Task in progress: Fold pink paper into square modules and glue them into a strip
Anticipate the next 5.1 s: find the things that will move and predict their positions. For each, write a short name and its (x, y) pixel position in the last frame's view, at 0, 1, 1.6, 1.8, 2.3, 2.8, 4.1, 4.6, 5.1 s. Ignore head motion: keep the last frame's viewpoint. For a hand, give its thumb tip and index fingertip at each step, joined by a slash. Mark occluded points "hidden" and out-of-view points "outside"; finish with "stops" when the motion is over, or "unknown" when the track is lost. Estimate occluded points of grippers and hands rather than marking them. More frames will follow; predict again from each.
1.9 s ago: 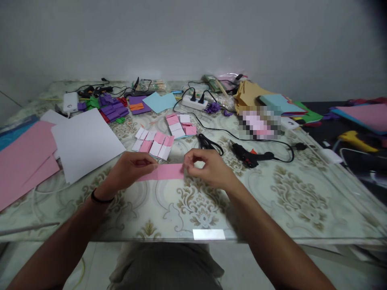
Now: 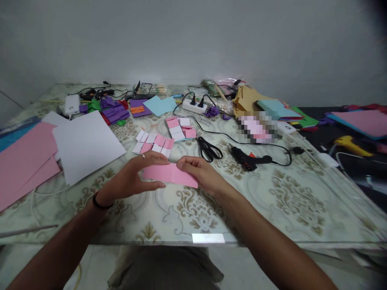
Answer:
pink paper piece: (171, 174) (171, 182) (171, 183) (171, 181) (170, 174) (169, 175) (168, 181) (168, 189) (170, 197)
left hand: (165, 184)/(171, 164) (166, 183)/(168, 176) (167, 184)/(168, 177) (166, 178)/(167, 174) (161, 169)/(161, 169) (157, 166)/(163, 161) (160, 171)/(162, 168) (164, 172)/(152, 181) (166, 177)/(147, 179)
right hand: (177, 166)/(178, 170) (207, 166)/(216, 147) (216, 170)/(235, 159) (197, 166)/(215, 160) (177, 166)/(175, 167) (179, 166)/(171, 162) (170, 176)/(168, 169) (166, 175)/(169, 177) (165, 176)/(171, 182)

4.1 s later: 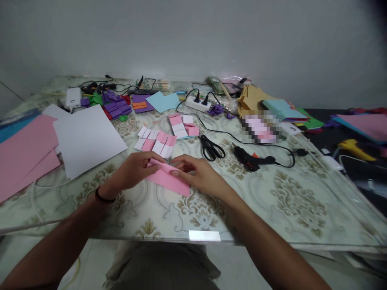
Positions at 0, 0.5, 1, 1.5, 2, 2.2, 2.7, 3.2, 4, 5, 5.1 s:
pink paper piece: (169, 178) (170, 185) (171, 194) (170, 185) (171, 185) (169, 177) (170, 182) (167, 186) (168, 188) (168, 188) (162, 182)
left hand: (162, 167)/(164, 165) (166, 169)/(153, 177) (168, 173)/(148, 175) (162, 165)/(149, 173) (165, 172)/(166, 164) (163, 166)/(164, 163) (166, 172)/(168, 170) (165, 177)/(164, 182) (168, 178)/(166, 181) (166, 174)/(164, 182) (164, 170)/(162, 177)
right hand: (172, 173)/(170, 165) (169, 172)/(171, 174) (167, 172)/(172, 178) (169, 172)/(175, 181) (171, 175)/(176, 179) (175, 168)/(174, 168) (175, 171)/(171, 169) (175, 172)/(171, 171) (171, 175)/(169, 177) (170, 174)/(173, 177) (175, 170)/(180, 172)

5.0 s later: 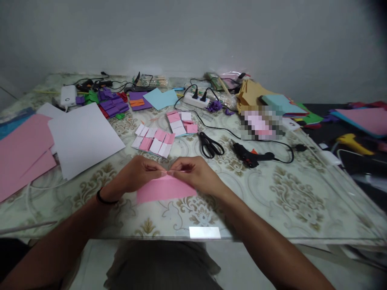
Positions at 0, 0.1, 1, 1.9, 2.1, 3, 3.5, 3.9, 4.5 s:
pink paper piece: (166, 187) (160, 181) (168, 186) (168, 186) (169, 185) (170, 179) (167, 185) (158, 175) (166, 186)
left hand: (163, 172)/(162, 181) (161, 169)/(160, 176) (164, 171)/(164, 176) (165, 170)/(164, 173) (163, 169)/(162, 172) (162, 165)/(161, 167) (165, 170)/(167, 173) (154, 158)/(152, 163) (164, 172)/(166, 175)
right hand: (167, 172)/(171, 176) (173, 168)/(178, 171) (171, 170)/(171, 173) (170, 171)/(170, 173) (171, 170)/(171, 172) (172, 165)/(175, 168) (170, 173)/(170, 174) (190, 161)/(190, 161) (174, 175)/(172, 176)

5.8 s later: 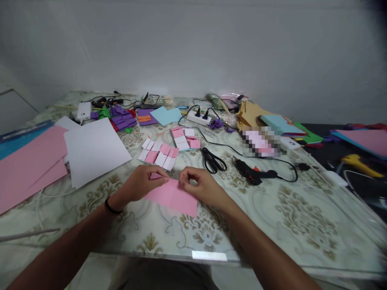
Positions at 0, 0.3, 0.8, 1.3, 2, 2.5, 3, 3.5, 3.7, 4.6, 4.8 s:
pink paper piece: (172, 197) (170, 193) (171, 198) (171, 197) (172, 197) (172, 195) (172, 194) (171, 199) (165, 188) (167, 179) (170, 189)
left hand: (167, 180)/(168, 182) (165, 177)/(165, 181) (165, 183)/(169, 183) (168, 184)/(171, 184) (167, 185)/(171, 186) (167, 182)/(171, 182) (168, 179)/(171, 180) (168, 183)/(170, 185) (163, 174)/(162, 177) (162, 173)/(164, 173) (164, 184)/(170, 179)
right hand: (181, 184)/(182, 185) (183, 183)/(184, 184) (183, 180)/(188, 173) (184, 182)/(191, 175) (210, 173)/(225, 167) (208, 171)/(221, 167) (179, 181)/(179, 184) (180, 187)/(179, 188) (188, 180)/(188, 181) (193, 178)/(182, 171) (184, 197)/(174, 189)

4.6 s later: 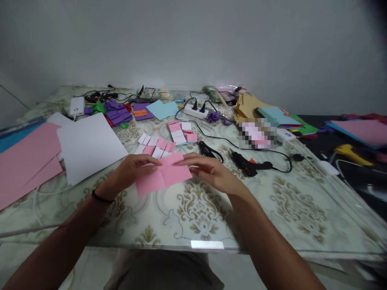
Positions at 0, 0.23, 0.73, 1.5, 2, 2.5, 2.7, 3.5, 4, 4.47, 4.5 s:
pink paper piece: (163, 173) (167, 183) (169, 181) (167, 170) (170, 172) (170, 182) (170, 186) (170, 190) (170, 193) stops
left hand: (158, 168)/(160, 167) (160, 178)/(166, 173) (162, 179)/(168, 172) (171, 179)/(169, 170) (172, 177)/(163, 168) (173, 180)/(168, 184) (172, 180)/(166, 188) (173, 179)/(163, 189) (169, 172)/(167, 177) stops
right hand: (189, 171)/(177, 164) (181, 190)/(170, 182) (180, 193)/(172, 182) (174, 168)/(176, 168) (172, 166)/(170, 168) (172, 167)/(175, 174) (171, 169)/(177, 176) (170, 171)/(176, 176) (167, 175)/(175, 180) stops

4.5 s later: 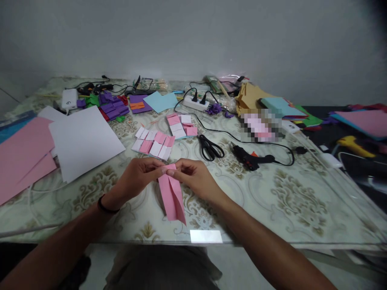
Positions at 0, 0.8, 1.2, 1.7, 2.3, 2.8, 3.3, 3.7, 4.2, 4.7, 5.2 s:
pink paper piece: (171, 193) (167, 191) (164, 176) (165, 172) (167, 177) (165, 180) (166, 180) (166, 185) (163, 181) (166, 187) (166, 181)
left hand: (168, 169)/(168, 173) (166, 169)/(166, 174) (159, 158)/(158, 162) (161, 165)/(157, 168) (161, 171)/(162, 168) (164, 176)/(163, 174) (164, 177)/(163, 175) (166, 179)/(164, 181) (161, 177)/(158, 177) (166, 180)/(163, 183) (165, 177)/(162, 178)
right hand: (166, 171)/(173, 177) (167, 168)/(173, 177) (165, 171)/(170, 178) (166, 172)/(172, 174) (170, 173)/(176, 174) (170, 175)/(174, 177) (172, 173)/(175, 177) (166, 178)/(168, 180) (185, 177)/(187, 179) (167, 179)/(167, 179) (178, 179)/(178, 179)

